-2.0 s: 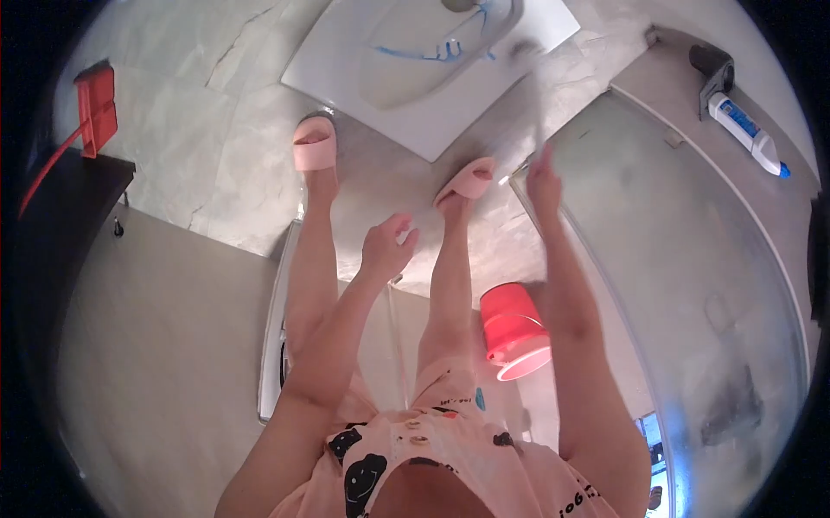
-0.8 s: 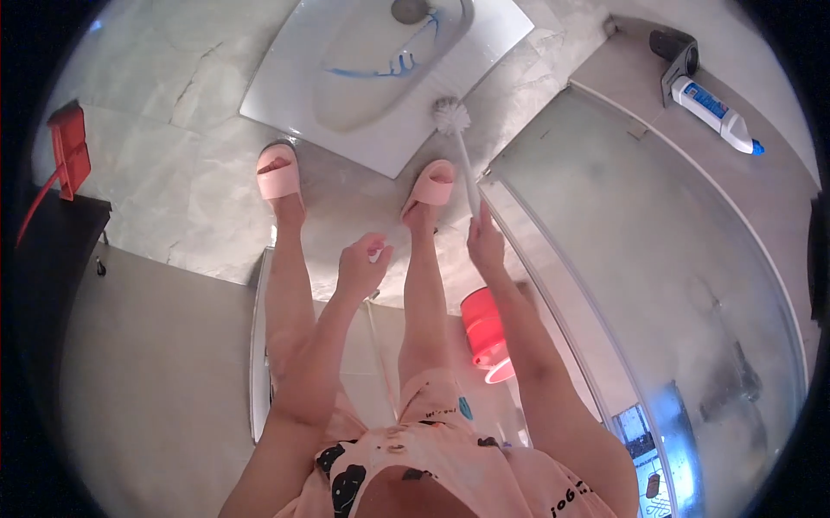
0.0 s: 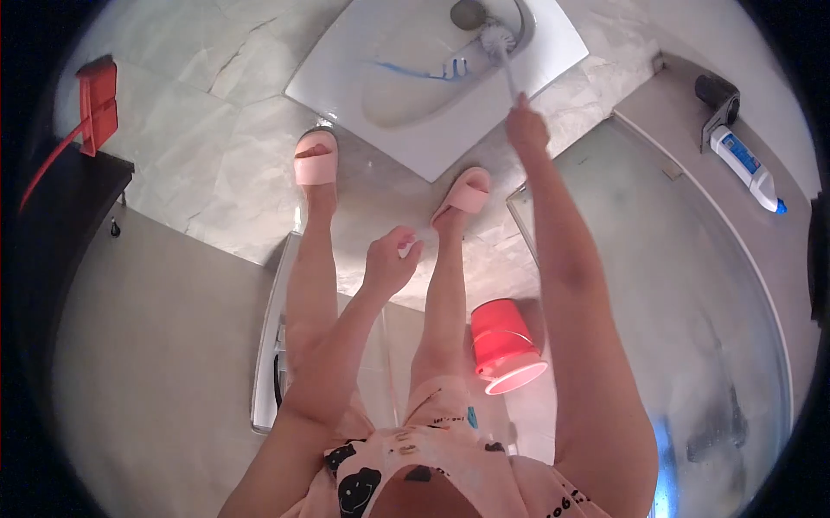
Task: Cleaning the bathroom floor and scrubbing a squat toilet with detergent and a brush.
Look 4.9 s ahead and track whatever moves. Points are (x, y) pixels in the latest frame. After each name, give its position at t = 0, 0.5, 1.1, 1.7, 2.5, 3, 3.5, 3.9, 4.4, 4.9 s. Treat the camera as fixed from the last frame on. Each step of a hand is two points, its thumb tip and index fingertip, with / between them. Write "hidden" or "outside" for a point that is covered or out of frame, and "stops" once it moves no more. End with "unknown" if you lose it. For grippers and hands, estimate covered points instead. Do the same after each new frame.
white toilet brush: (507, 70) (468, 87) (428, 125) (447, 52) (418, 74) (407, 129) (402, 108) (441, 71) (424, 93) (456, 39)
small white object: (405, 249) (400, 249) (395, 250) (405, 248) (402, 250) (400, 248) (397, 246) (398, 243) (386, 236) (384, 238)
right hand: (505, 117)/(517, 100) (481, 145)/(490, 122) (459, 170)/(464, 146) (451, 107)/(462, 90) (434, 138)/(445, 119) (457, 164)/(449, 140) (471, 105)/(446, 96) (453, 61)/(450, 61) (477, 70)/(466, 66) (447, 71)/(460, 80)

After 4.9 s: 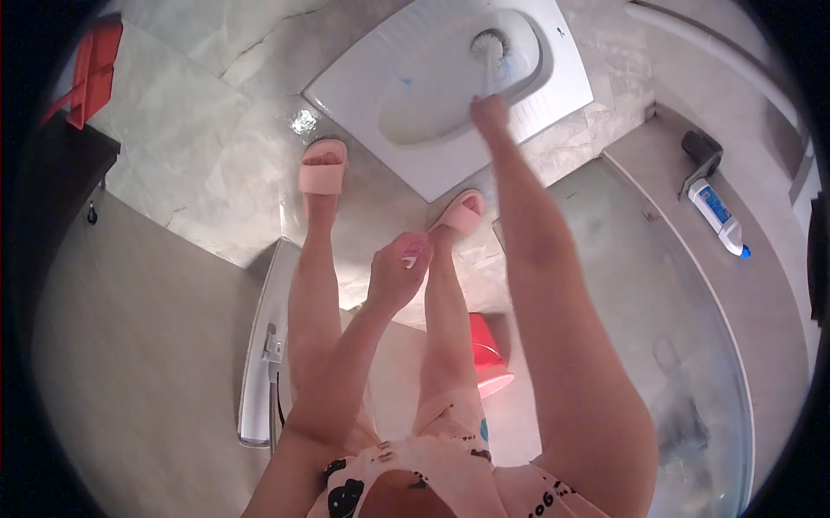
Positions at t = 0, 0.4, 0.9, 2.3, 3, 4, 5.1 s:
white toilet brush: (489, 70) (512, 61) (501, 73) (454, 102) (485, 78) (475, 82) (434, 141)
left hand: (430, 249)/(424, 239) (435, 249)/(428, 240) (451, 253)/(448, 243) (434, 253)/(427, 241) (437, 253)/(434, 242) stops
right hand: (475, 100)/(484, 110) (505, 92)/(502, 102) (522, 97)/(523, 98) (457, 154)/(472, 139) (493, 113)/(505, 108) (481, 135)/(496, 119) (491, 144)/(484, 134)

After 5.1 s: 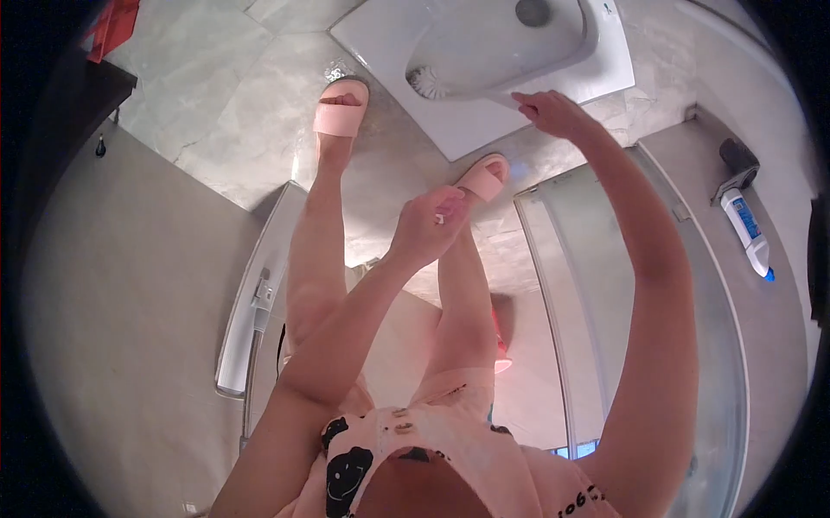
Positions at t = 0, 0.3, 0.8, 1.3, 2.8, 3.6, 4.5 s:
white toilet brush: (467, 93) (549, 48) (524, 53) (559, 56) (525, 61) (521, 78) (461, 113)
left hand: (461, 207)/(459, 194) (456, 203)/(453, 191) (469, 193)/(466, 182) (471, 186)/(460, 166) (457, 181)/(440, 154) (455, 186)/(440, 162) (450, 190)/(438, 166)
right hand: (528, 104)/(521, 94) (554, 45)/(543, 40) (581, 30)/(567, 26) (581, 38)/(569, 38) (574, 39)/(555, 35) (575, 121)/(569, 98) (503, 168)/(501, 138)

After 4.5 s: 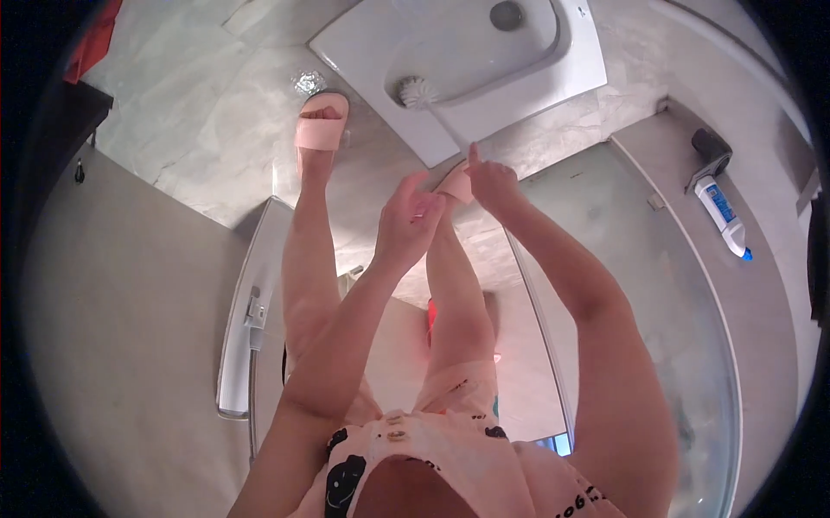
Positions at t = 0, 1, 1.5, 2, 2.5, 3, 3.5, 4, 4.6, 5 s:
white toilet brush: (440, 119) (446, 55) (537, 65) (555, 52) (566, 52) (523, 46) (532, 35) (523, 44) (537, 68) (542, 61)
left hand: (438, 199)/(424, 177) (435, 206)/(421, 182) (444, 206)/(430, 184) (442, 209)/(432, 188) (442, 205)/(431, 187) (453, 200)/(442, 182) (456, 190)/(447, 174) (468, 186)/(455, 169) (445, 189)/(436, 174) (459, 184)/(449, 169)
right hand: (483, 171)/(480, 142) (433, 101)/(454, 88) (528, 83)/(521, 83) (571, 106)/(579, 88) (586, 97)/(587, 87) (546, 81)/(549, 69) (549, 56)/(550, 51) (551, 87)/(550, 66) (533, 108)/(536, 99) (537, 98)/(543, 91)

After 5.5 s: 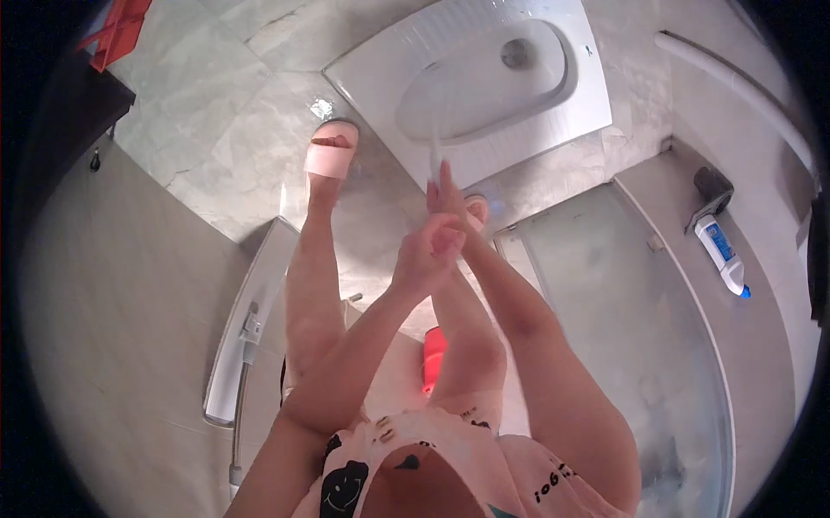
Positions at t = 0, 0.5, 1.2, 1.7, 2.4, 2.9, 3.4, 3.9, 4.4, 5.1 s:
white toilet brush: (437, 123) (482, 116) (479, 150) (468, 150) (529, 134) (456, 139) (458, 157) (495, 226) (453, 365) (358, 330)
left hand: (463, 236)/(456, 222) (462, 238)/(457, 220) (456, 242)/(453, 225) (455, 236)/(451, 218) (447, 236)/(445, 221) (446, 238)/(444, 220) (424, 227)/(419, 212) (482, 284)/(483, 290) (417, 404)/(416, 395) (327, 346)/(319, 348)
right hand: (440, 178)/(456, 158) (490, 177)/(503, 156) (497, 202)/(505, 178) (490, 207)/(502, 180) (563, 190)/(559, 159) (505, 183)/(497, 156) (486, 213)/(492, 185) (456, 325)/(490, 277) (551, 439)/(564, 396) (498, 445)/(505, 434)

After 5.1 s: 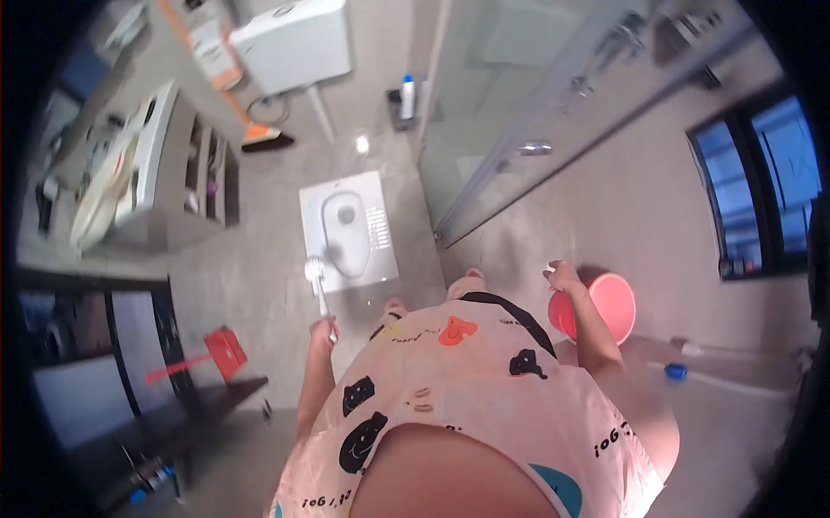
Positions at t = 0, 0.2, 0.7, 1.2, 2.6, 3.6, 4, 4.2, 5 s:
white toilet brush: (320, 295) (338, 288) (382, 262) (396, 263) (417, 289) (393, 264) (418, 274) (428, 266) (420, 262)
chrome handheld shower head: hidden hidden hidden hidden hidden (627, 48) (684, 61) (647, 77) (477, 305)
chrome faucet lever: hidden hidden (633, 49) (633, 49) (633, 49) (644, 52) (655, 64) (655, 64) hidden
small white object: (550, 269) (570, 270) hidden hidden hidden hidden hidden hidden hidden
left hand: (333, 317)/(333, 321) (340, 308)/(340, 312) (391, 287)/(387, 288) (409, 278)/(407, 274) (450, 338)/(448, 340) (409, 276)/(406, 278) (436, 287)/(432, 289) (443, 290)/(442, 298) (433, 299)/(435, 296)
right hand: (545, 272)/(550, 264) (561, 277)/(566, 271) (649, 216)/(645, 215) (714, 24)/(712, 19) (713, 26)/(716, 30) (617, 72)/(628, 77) (657, 74)/(659, 90) (626, 100)/(628, 112) (494, 287)/(494, 270)

